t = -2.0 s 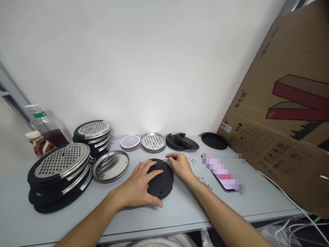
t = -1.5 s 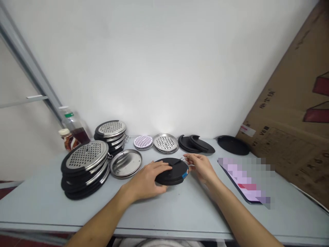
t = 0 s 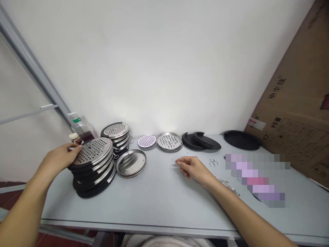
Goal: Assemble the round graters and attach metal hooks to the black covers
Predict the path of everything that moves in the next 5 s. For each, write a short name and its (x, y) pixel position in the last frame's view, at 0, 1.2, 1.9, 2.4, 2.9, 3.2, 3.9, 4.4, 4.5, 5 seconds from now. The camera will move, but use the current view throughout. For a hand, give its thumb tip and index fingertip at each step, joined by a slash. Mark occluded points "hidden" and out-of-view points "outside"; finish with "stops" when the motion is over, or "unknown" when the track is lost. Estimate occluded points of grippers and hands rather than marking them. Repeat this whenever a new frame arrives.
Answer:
shallow round steel pan: (131, 162) (130, 160) (172, 172) (175, 181) stops
left hand: (83, 145)/(78, 148) (142, 166)/(143, 166) (171, 191)/(181, 194) (163, 200)/(167, 159) (164, 205)/(169, 169) (164, 204)/(169, 171) (163, 202)/(165, 183) (163, 197)/(162, 184) (163, 196)/(162, 184) (164, 187)/(164, 164)
right hand: (177, 163)/(175, 164) (179, 194)/(178, 167) (184, 207)/(188, 163) (185, 207)/(186, 165) (186, 203)/(183, 170) unknown

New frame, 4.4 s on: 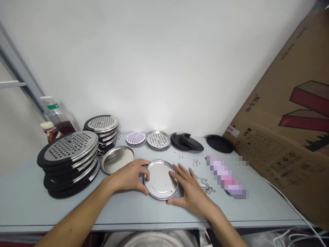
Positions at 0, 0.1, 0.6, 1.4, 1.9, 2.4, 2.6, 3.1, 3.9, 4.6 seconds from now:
white perforated disc: (136, 138) (136, 138) (136, 138) (137, 137) (137, 138) (136, 147) (151, 159) (162, 180) stops
left hand: (149, 195)/(149, 182) (149, 195)/(149, 183) (151, 186)/(153, 163) (142, 143)/(135, 133) (141, 145)/(137, 134) (140, 153)/(137, 138) (151, 170)/(151, 149) (158, 197)/(163, 176) (158, 198)/(165, 175) (151, 187)/(148, 176)

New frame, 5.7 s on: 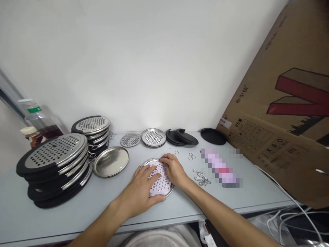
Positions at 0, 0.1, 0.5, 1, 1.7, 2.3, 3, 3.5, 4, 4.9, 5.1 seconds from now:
perforated steel grater lid: (153, 137) (153, 137) (153, 137) (153, 137) (153, 137) (153, 137) (153, 137) (154, 136) (153, 136) (143, 173) (143, 174)
left hand: (163, 198)/(162, 176) (163, 198)/(162, 177) (162, 199)/(162, 177) (144, 196)/(142, 178) (146, 192)/(144, 179) (144, 190)/(146, 181) (151, 145)/(148, 140) (149, 144)/(147, 143) (150, 140)/(147, 138) (131, 164)/(127, 175) (130, 169)/(127, 175)
right hand: (168, 165)/(158, 163) (168, 166)/(158, 163) (169, 165)/(158, 162) (171, 167)/(163, 161) (169, 168)/(163, 163) (171, 170)/(163, 165) (167, 167)/(163, 159) (163, 214)/(163, 167) (161, 208)/(160, 170) (162, 205)/(169, 161) (161, 206)/(166, 162)

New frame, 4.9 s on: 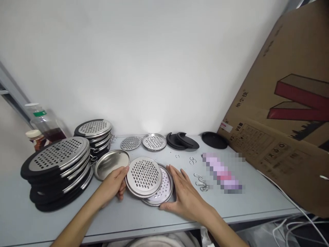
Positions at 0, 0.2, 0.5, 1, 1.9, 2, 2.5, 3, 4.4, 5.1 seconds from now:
perforated steel grater lid: (144, 176) (143, 178) (146, 178) (148, 178) (150, 176) (150, 176) (150, 174) (153, 181) stops
left hand: (132, 167)/(128, 179) (131, 173)/(128, 179) (136, 177)/(131, 176) (147, 202)/(149, 171) (146, 186)/(146, 168) (145, 185)/(145, 166) (145, 184)/(144, 166) (148, 200)/(146, 166) (146, 211)/(149, 174) (147, 209)/(150, 174)

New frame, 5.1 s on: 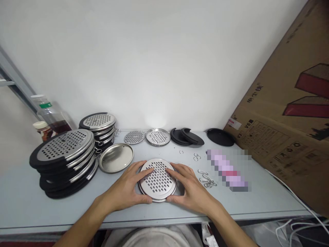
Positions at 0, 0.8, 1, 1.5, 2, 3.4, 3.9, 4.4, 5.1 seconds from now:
shallow round steel pan: (157, 182) (155, 181) (155, 181) (155, 181) (155, 181) (157, 178) (158, 178) (161, 178) (169, 165)
perforated steel grater lid: (157, 178) (155, 177) (155, 177) (155, 177) (155, 177) (157, 174) (158, 175) (160, 174) (168, 163)
black round cover: (192, 137) (192, 136) (192, 136) (200, 156) (196, 170) hidden (166, 178) (164, 177) (165, 170)
left hand: (150, 202)/(154, 169) (148, 201)/(153, 170) (148, 201)/(153, 170) (147, 196)/(151, 165) (147, 195)/(150, 166) (149, 198)/(153, 166) (146, 189)/(147, 159) (147, 188)/(149, 158) (145, 180)/(140, 152)
right hand: (168, 201)/(166, 169) (183, 133)/(185, 132) (182, 133)/(184, 135) (219, 153)/(209, 147) (215, 166)/(197, 158) unknown

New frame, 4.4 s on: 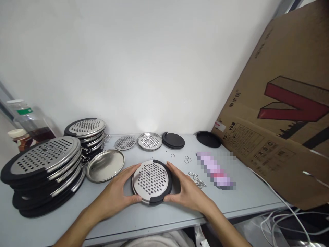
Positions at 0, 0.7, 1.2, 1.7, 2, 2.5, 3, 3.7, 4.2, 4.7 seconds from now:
shallow round steel pan: (151, 183) (159, 170) hidden hidden hidden hidden hidden hidden hidden hidden
perforated steel grater lid: (151, 180) (157, 167) hidden hidden hidden hidden hidden hidden hidden hidden
black round cover: (156, 183) (158, 175) (149, 183) (150, 185) stops
small metal ring: (173, 155) (173, 155) (173, 155) (173, 155) (173, 155) (173, 155) (173, 155) (173, 155) (175, 159) (144, 159)
small metal hook clip: hidden hidden (187, 162) (187, 162) (187, 162) (187, 162) (181, 164) (178, 162) (177, 164) (153, 162)
left hand: (139, 195)/(140, 164) (136, 187)/(131, 158) (133, 179)/(139, 165) (134, 181)/(143, 175) (138, 186)/(144, 175) (140, 191)/(144, 175) (139, 194)/(144, 178) (175, 155)/(172, 153) (178, 156)/(175, 155) (144, 161)/(145, 156)
right hand: (166, 201)/(168, 162) (170, 189)/(168, 168) (165, 190)/(174, 197) (165, 188)/(174, 195) (166, 187)/(175, 195) (193, 169)/(190, 170) (187, 169)/(180, 165) (183, 163)/(179, 164) (184, 165)/(177, 166) (155, 161)/(154, 159)

